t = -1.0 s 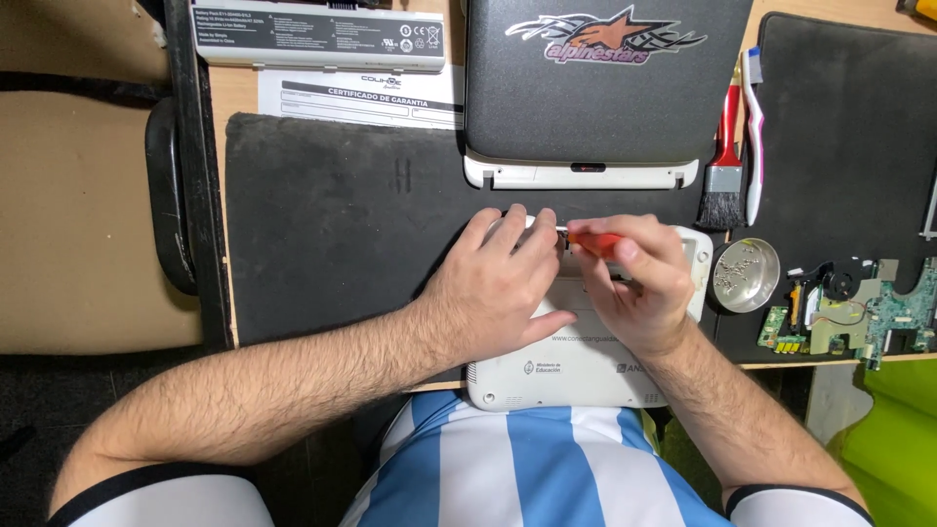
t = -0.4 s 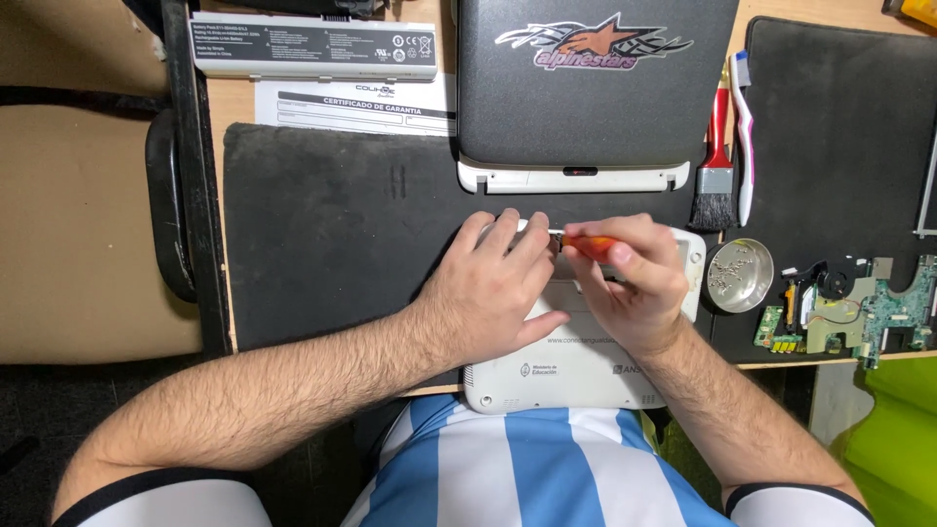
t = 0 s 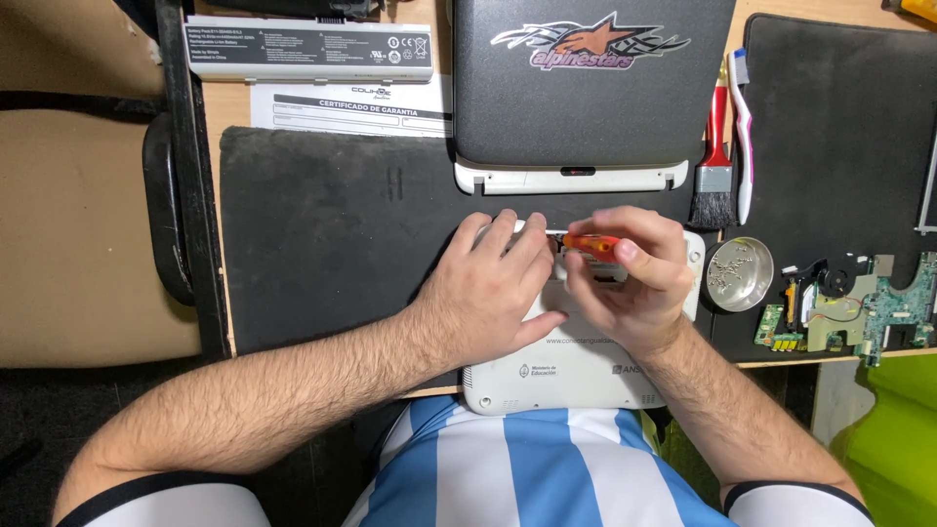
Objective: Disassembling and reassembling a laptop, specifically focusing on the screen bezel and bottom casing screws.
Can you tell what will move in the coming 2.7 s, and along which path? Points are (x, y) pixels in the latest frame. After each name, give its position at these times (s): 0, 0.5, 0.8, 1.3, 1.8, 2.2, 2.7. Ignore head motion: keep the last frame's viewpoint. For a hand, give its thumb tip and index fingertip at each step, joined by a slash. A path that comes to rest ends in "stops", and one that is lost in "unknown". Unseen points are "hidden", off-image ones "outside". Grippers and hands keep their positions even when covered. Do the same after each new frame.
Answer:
red and orange screwdriver: (590, 244) (586, 246) (586, 247) (590, 247) (588, 249) (695, 256) (829, 338)
left hand: (562, 316)/(538, 257) (562, 315)/(535, 263) (561, 312)/(535, 263) (559, 312)/(538, 259) (558, 312)/(540, 259) (559, 306)/(553, 248) (587, 278)/(579, 259)
right hand: (573, 251)/(616, 242) (571, 245)/(602, 242) (569, 245)/(601, 241) (564, 246)/(602, 246) (566, 247)/(597, 246) (673, 257)/(777, 247) (815, 340)/(902, 342)

